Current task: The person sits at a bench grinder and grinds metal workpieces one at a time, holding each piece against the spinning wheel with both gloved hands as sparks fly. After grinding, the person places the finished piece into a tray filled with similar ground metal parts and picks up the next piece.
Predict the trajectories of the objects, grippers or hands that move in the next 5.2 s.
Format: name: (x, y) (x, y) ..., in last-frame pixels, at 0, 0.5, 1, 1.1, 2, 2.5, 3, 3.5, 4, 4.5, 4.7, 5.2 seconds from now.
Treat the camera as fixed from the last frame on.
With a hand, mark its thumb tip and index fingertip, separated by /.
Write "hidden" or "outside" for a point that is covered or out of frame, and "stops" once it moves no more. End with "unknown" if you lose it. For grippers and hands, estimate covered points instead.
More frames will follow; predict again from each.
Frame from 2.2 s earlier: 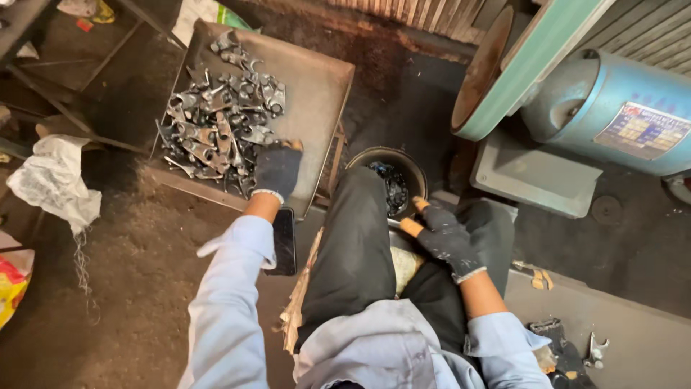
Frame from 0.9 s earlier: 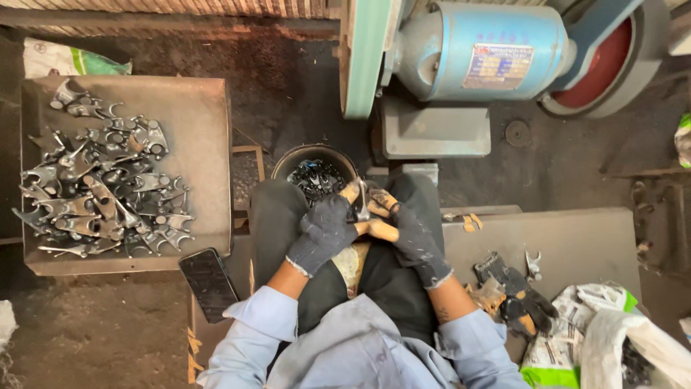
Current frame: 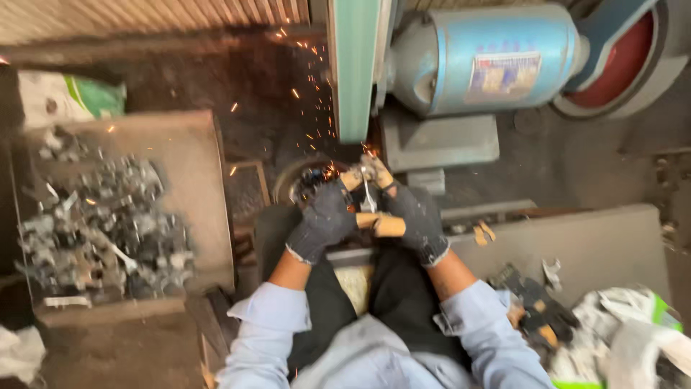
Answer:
metal shift fork: (367, 192) (367, 221) (374, 226) (373, 226) (356, 151) hidden hidden hidden hidden hidden hidden hidden
metal shift fork: hidden hidden hidden hidden hidden hidden (251, 190) (365, 225) (370, 192) (359, 166) (361, 188) (365, 209)
left hand: (367, 202)/(366, 174) (384, 247)/(352, 198) (392, 258)/(377, 212) (391, 256)/(374, 211) (368, 161)/(372, 153) (182, 180)/(167, 165) (245, 196)/(239, 176) (370, 246)/(357, 208) (376, 218)/(374, 192) (358, 166)/(368, 158) (368, 207)/(357, 172) (377, 235)/(367, 189)
right hand: (369, 219)/(363, 189) (369, 242)/(359, 230) (384, 240)/(378, 234) (382, 240)/(376, 234) (354, 163)/(352, 160) (352, 218)/(359, 192) (325, 249)/(325, 203) (359, 249)/(365, 225) (369, 227)/(365, 194) (346, 183)/(350, 154) (349, 211)/(360, 167) (378, 224)/(362, 201)

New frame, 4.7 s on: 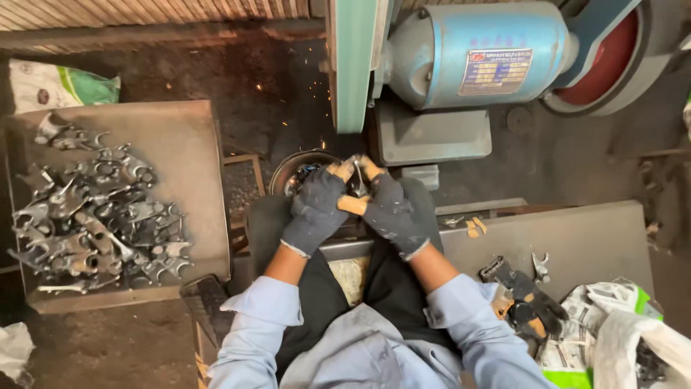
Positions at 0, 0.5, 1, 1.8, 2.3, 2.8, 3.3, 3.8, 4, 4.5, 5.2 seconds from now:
metal shift fork: (357, 178) (362, 199) (354, 144) hidden hidden hidden hidden hidden hidden hidden hidden
metal shift fork: hidden hidden hidden hidden (354, 214) (367, 203) (355, 151) (362, 182) (363, 201) (358, 144) hidden
left hand: (364, 198)/(354, 164) (373, 225)/(363, 180) (363, 159)/(366, 148) (167, 173)/(158, 165) (348, 214)/(342, 192) (380, 226)/(367, 180) (361, 160)/(367, 148) (369, 212)/(351, 171) (380, 226)/(368, 187) (358, 150)/(367, 148) (186, 171)/(180, 159)
right hand: (346, 201)/(357, 158) (375, 214)/(358, 192) (350, 157)/(346, 153) (326, 241)/(329, 212) (353, 231)/(347, 209) (372, 225)/(358, 213) (346, 160)/(344, 151) (357, 199)/(352, 187) (367, 220)/(358, 205) (349, 154)/(348, 156) (327, 234)/(331, 204)

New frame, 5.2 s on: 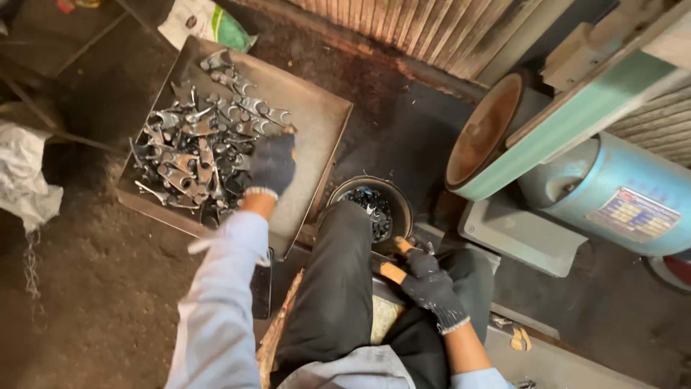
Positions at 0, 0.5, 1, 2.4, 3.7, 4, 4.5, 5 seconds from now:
metal shift fork: hidden (428, 267) (448, 253) (454, 229) hidden hidden hidden hidden
metal shift fork: (274, 116) (274, 116) (274, 116) (274, 116) (352, 165) (427, 245) (463, 227) (460, 228)
left hand: (292, 148)/(293, 136) (424, 298)/(422, 245) (446, 280)/(456, 248) (449, 250)/(456, 234) (351, 171)/(350, 152) (416, 267)/(405, 235) (454, 241)/(462, 232) (447, 233)/(454, 219)
right hand: (388, 271)/(401, 245) (430, 275)/(417, 270) (440, 276)/(444, 249) (441, 252)/(450, 221) (383, 261)/(394, 235) (422, 256)/(417, 241) (434, 247)/(439, 239) (439, 237)/(446, 216)

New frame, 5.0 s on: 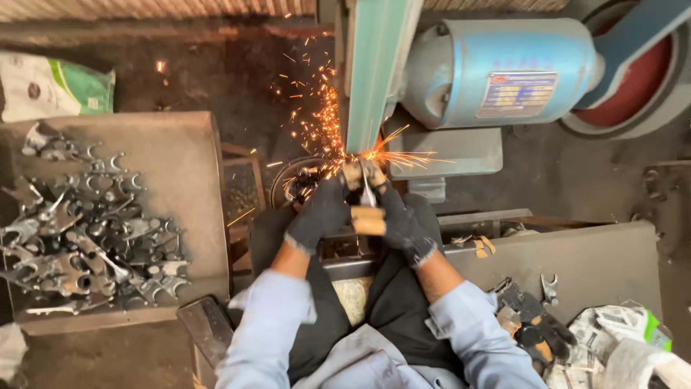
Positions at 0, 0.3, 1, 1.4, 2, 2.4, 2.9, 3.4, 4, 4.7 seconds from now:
metal shift fork: (366, 186) (368, 208) (361, 167) (356, 195) hidden hidden hidden hidden hidden hidden
metal shift fork: hidden hidden hidden hidden hidden (305, 226) (380, 235) (361, 167) (369, 204) (362, 161)
left hand: (365, 192)/(368, 173) (376, 228)/(352, 185) (356, 158)/(372, 163) (351, 209)/(341, 163) (133, 169)/(134, 160) (295, 223)/(283, 198) (398, 270)/(387, 225) (369, 175)/(375, 164) (377, 229)/(353, 186) (364, 160)/(373, 162)
right hand: (355, 203)/(354, 177) (359, 224)/(355, 204) (352, 183)/(351, 174) (362, 201)/(372, 173) (333, 257)/(337, 227) (319, 256)/(324, 211) (375, 251)/(366, 242) (356, 177)/(351, 165) (364, 225)/(362, 202) (356, 180)/(351, 172)

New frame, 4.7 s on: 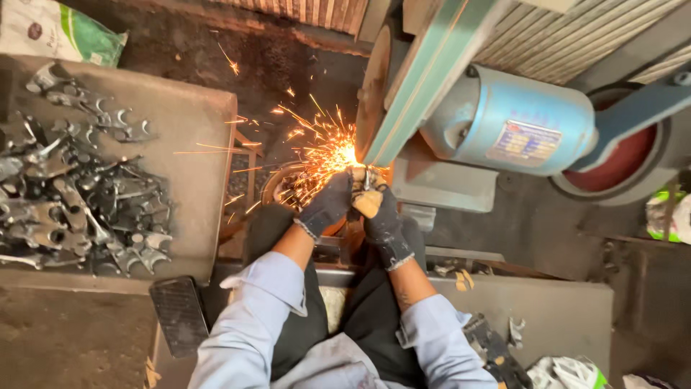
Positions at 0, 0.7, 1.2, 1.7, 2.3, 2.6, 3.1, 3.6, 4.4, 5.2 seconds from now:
metal shift fork: hidden hidden hidden (201, 125) (360, 248) (371, 235) (365, 177) (369, 216) (363, 176) hidden
left hand: (369, 176)/(377, 180) (168, 148)/(165, 128) (179, 130)/(182, 116) (214, 148)/(206, 130) (366, 280)/(363, 234) (374, 256)/(378, 221) (366, 194)/(373, 186) (368, 245)/(352, 199) (364, 191)/(372, 183) (239, 164)/(205, 131)
right hand: (355, 194)/(352, 185) (330, 253)/(336, 224) (323, 263)/(333, 233) (315, 260)/(325, 229) (359, 265)/(350, 258) (369, 265)/(366, 244) (353, 198)/(353, 192) (362, 234)/(356, 217) (350, 191)/(352, 187) (339, 240)/(346, 228)

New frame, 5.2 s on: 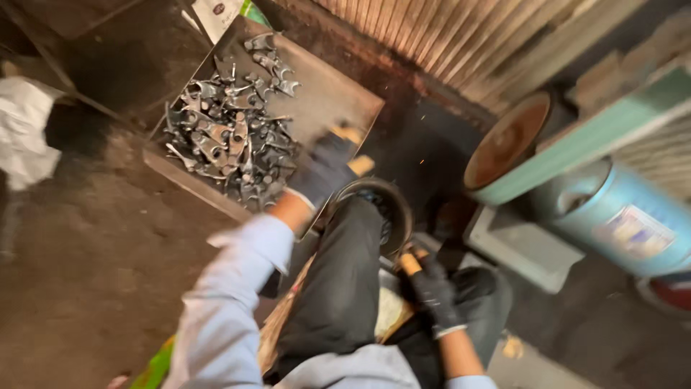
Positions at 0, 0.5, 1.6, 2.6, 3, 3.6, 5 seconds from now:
bunch of metal shift forks: (266, 54) (264, 45) (308, 166) stops
metal shift fork: hidden hidden (440, 263) (461, 229) (452, 256) (457, 213) hidden
left hand: (364, 159)/(355, 123) (298, 66)/(273, 40) (431, 283)/(434, 244) (462, 234)/(470, 224) (455, 283)/(456, 236) (458, 215)/(466, 218) (426, 268)/(434, 236)
right hand: (406, 260)/(413, 253) (387, 273)/(393, 269) (427, 271)/(423, 261) (446, 244)/(471, 217) (438, 277)/(450, 253) (439, 223)/(447, 213) (429, 266)/(430, 248)

